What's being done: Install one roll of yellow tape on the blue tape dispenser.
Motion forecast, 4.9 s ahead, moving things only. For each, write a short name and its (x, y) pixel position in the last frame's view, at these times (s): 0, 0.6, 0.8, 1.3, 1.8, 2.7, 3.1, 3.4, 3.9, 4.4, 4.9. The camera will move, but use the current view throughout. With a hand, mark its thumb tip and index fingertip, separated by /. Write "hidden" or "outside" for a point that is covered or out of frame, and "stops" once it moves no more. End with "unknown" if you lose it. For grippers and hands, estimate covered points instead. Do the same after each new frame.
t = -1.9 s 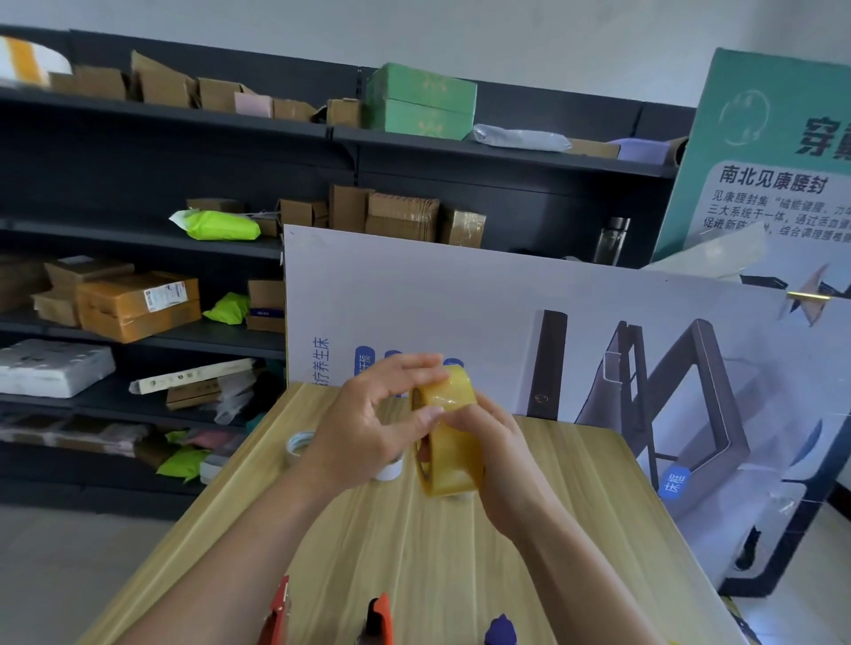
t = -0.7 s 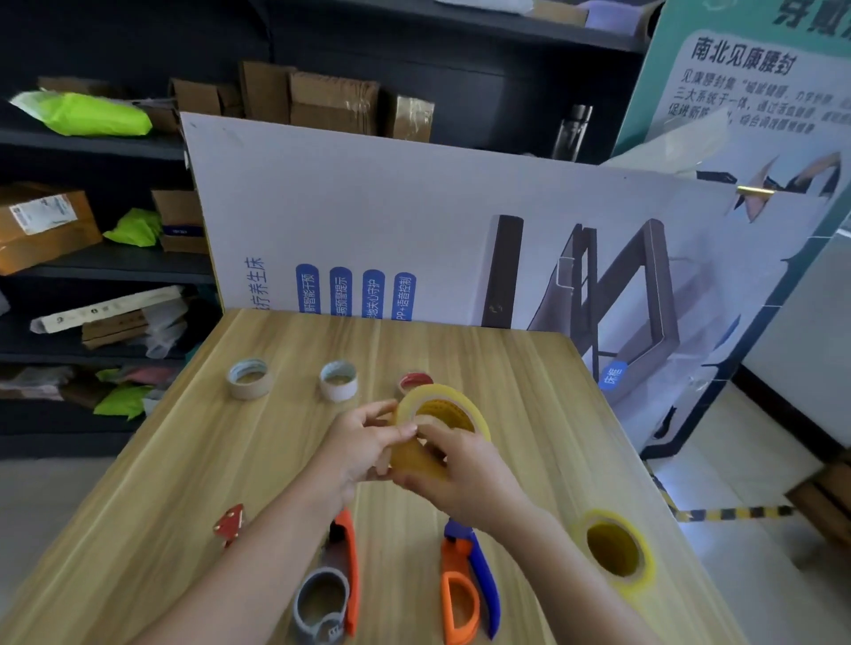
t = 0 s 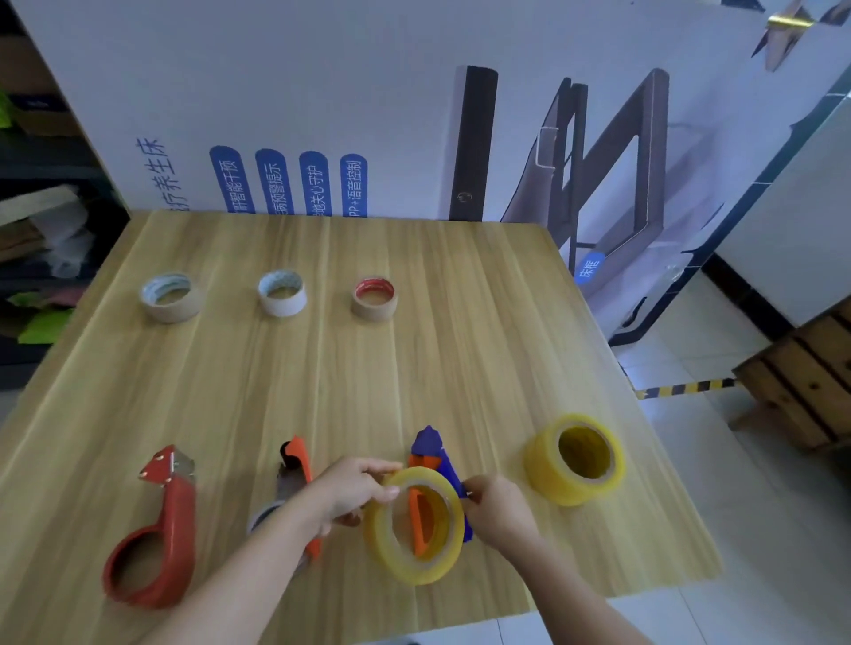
yellow tape roll: (415, 525) (425, 517) (421, 519) (409, 485) (395, 395) (353, 341) (345, 355) (329, 360) (316, 368) (326, 362) (328, 380)
blue and orange tape dispenser: (435, 485) (443, 474) (440, 466) (440, 431) hidden hidden hidden hidden hidden hidden hidden
left hand: (399, 493)/(410, 466) (414, 480)/(423, 463) (412, 478)/(396, 463) (370, 417)/(397, 425) (394, 415)/(394, 373) (357, 301)/(341, 282) (292, 197)/(283, 225) (258, 158)/(253, 190) (236, 119)/(231, 154) (208, 104)/(201, 132) (156, 49)/(160, 90)
right hand: (470, 500)/(457, 501) (469, 482)/(450, 478) (441, 473)/(446, 492) (429, 471)/(434, 450) (406, 379)/(417, 344) (336, 348)/(327, 324) (325, 362)/(316, 341) (317, 374)/(307, 347) (309, 398)/(300, 368) (287, 355)/(304, 357) (281, 323)/(293, 352)

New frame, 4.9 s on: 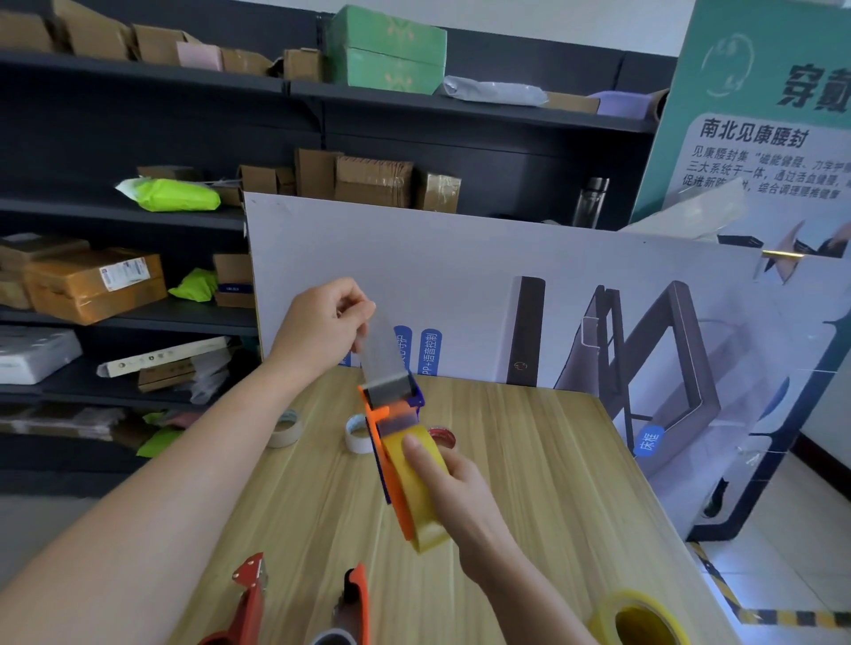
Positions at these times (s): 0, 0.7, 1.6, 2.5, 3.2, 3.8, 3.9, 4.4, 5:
yellow tape roll: (418, 487) (406, 517) (426, 526) (462, 476) (472, 495) outside outside outside outside
blue and orange tape dispenser: (392, 434) (381, 458) (391, 476) (442, 433) (455, 457) (474, 615) outside outside outside
left hand: (364, 301)/(363, 319) (327, 279)/(327, 297) (325, 353)/(320, 356) (383, 453)/(383, 449) (414, 518)/(439, 518) outside outside outside outside
right hand: (398, 442)/(395, 466) (395, 491)/(391, 512) (420, 501)/(407, 503) (494, 443)/(461, 436) (492, 455)/(467, 460) (501, 594)/(490, 610) (506, 629)/outside outside outside

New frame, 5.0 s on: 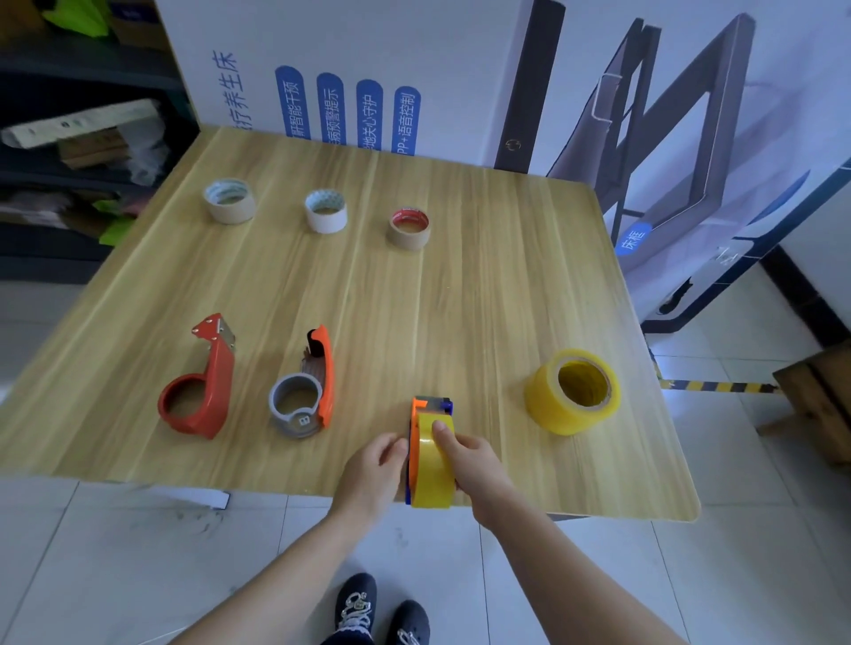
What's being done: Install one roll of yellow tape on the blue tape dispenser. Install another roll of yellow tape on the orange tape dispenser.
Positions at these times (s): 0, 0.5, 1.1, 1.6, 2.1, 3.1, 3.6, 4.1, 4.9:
blue and orange tape dispenser: (422, 442) (425, 438) (452, 421) (452, 421) (452, 421) (452, 421) (452, 421) (452, 421) hidden
yellow tape roll: (578, 386) (578, 386) (586, 381) (588, 380) (601, 297) (448, 131) (373, 118) (353, 118) outside
left hand: (405, 444)/(412, 453) (430, 451)/(429, 416) (515, 379)/(504, 365) (554, 359)/(553, 358) (559, 285)/(556, 285) (450, 114)/(469, 83) (378, 143)/(387, 87) (339, 112)/(367, 41) outside
right hand: (435, 422)/(428, 455) (448, 440)/(442, 434) (573, 379)/(576, 381) (600, 372)/(596, 365) (633, 265)/(604, 276) (469, 82)/(432, 120) (381, 86)/(350, 92) (363, 88)/(325, 107) outside

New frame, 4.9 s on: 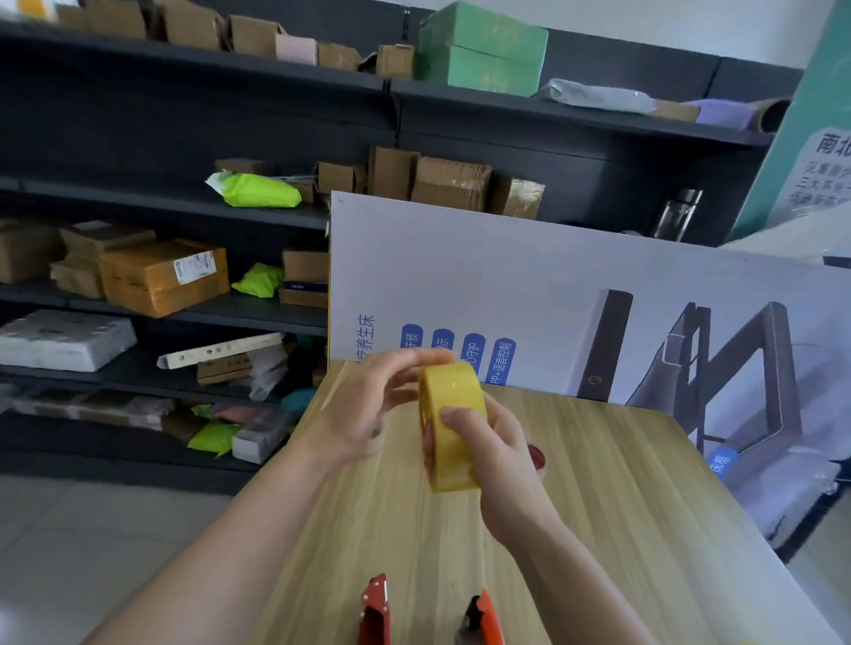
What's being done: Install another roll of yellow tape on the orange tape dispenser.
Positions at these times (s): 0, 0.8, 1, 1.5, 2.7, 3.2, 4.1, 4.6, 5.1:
yellow tape roll: (452, 426) (424, 432) (434, 433) (474, 427) (505, 498) (499, 459) (499, 541) (480, 639) outside
orange and grey tape dispenser: (481, 621) (481, 621) (481, 621) (481, 621) (481, 621) (481, 621) (481, 621) (481, 621) outside
left hand: (410, 346)/(456, 359) (426, 373)/(439, 363) (439, 363)/(445, 365) (446, 338)/(450, 355) (501, 418)/(512, 414) (461, 375)/(474, 378) (473, 473)/(468, 474) (465, 586)/(469, 570) outside
right hand: (441, 414)/(427, 408) (404, 431)/(400, 408) (416, 436)/(411, 419) (476, 410)/(474, 384) (516, 440)/(502, 445) (500, 401)/(499, 419) (492, 458)/(499, 487) (478, 554)/(485, 590) outside

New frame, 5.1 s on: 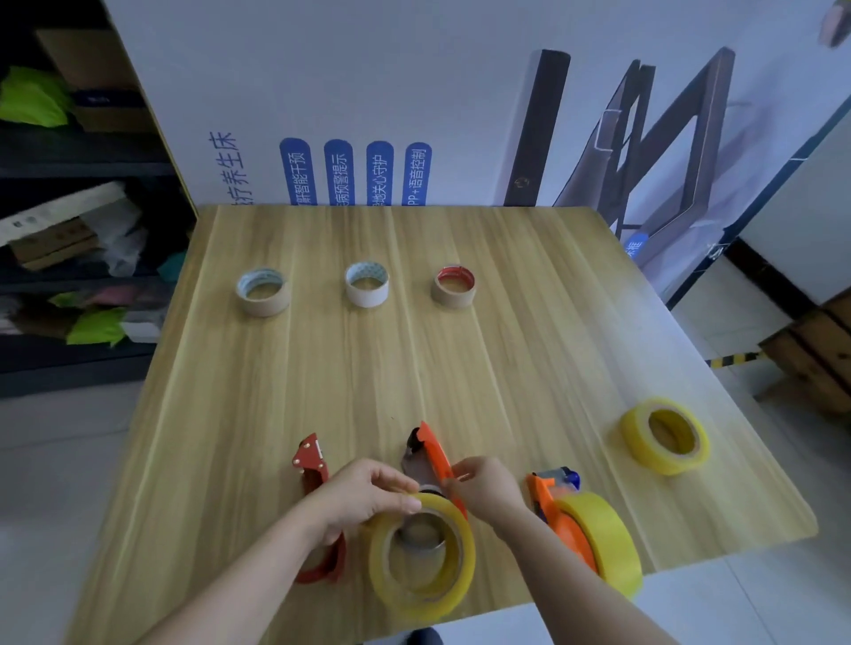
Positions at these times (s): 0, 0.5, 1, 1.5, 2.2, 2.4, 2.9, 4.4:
yellow tape roll: (422, 557) (430, 529) (413, 506) (410, 506) (415, 414) (418, 391) (385, 307) (356, 343)
orange and grey tape dispenser: (431, 485) (447, 481) (452, 469) (438, 460) (474, 361) (495, 340) hidden hidden
left hand: (424, 511)/(422, 494) (427, 486)/(427, 473) (412, 459)/(415, 450) (407, 455)/(403, 451) (410, 408)/(426, 382) (427, 400)/(430, 361) (417, 324)/(417, 279) (282, 167)/(273, 181)
right hand: (441, 479)/(445, 474) (467, 460)/(460, 453) (441, 453)/(457, 439) (416, 476)/(440, 463) (438, 395)/(443, 360) (439, 367)/(441, 334) (435, 305)/(395, 314) (289, 307)/(350, 318)

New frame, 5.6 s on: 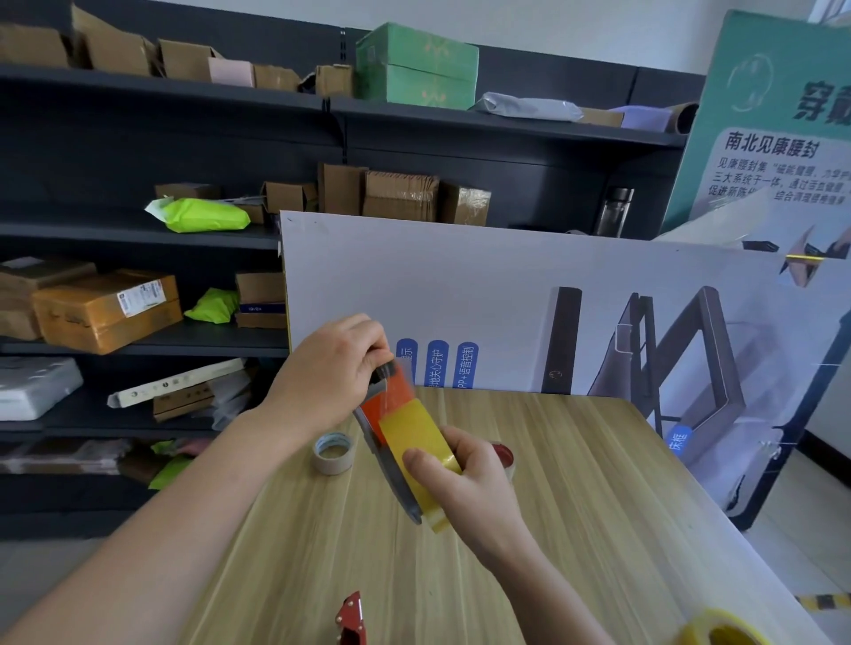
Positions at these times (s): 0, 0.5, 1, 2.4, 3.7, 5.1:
yellow tape roll: (422, 461) (423, 470) (394, 479) (404, 500) (464, 489) outside
orange and grey tape dispenser: (388, 423) (390, 428) (361, 429) (373, 441) (433, 450) outside
left hand: (387, 346)/(377, 359) (377, 355)/(370, 367) (320, 328)/(321, 344) (301, 268)/(299, 285) (390, 454)/(404, 457) outside
right hand: (403, 453)/(409, 461) (409, 464)/(420, 472) (371, 464)/(387, 472) (400, 486)/(410, 500) (480, 453)/(458, 455) outside

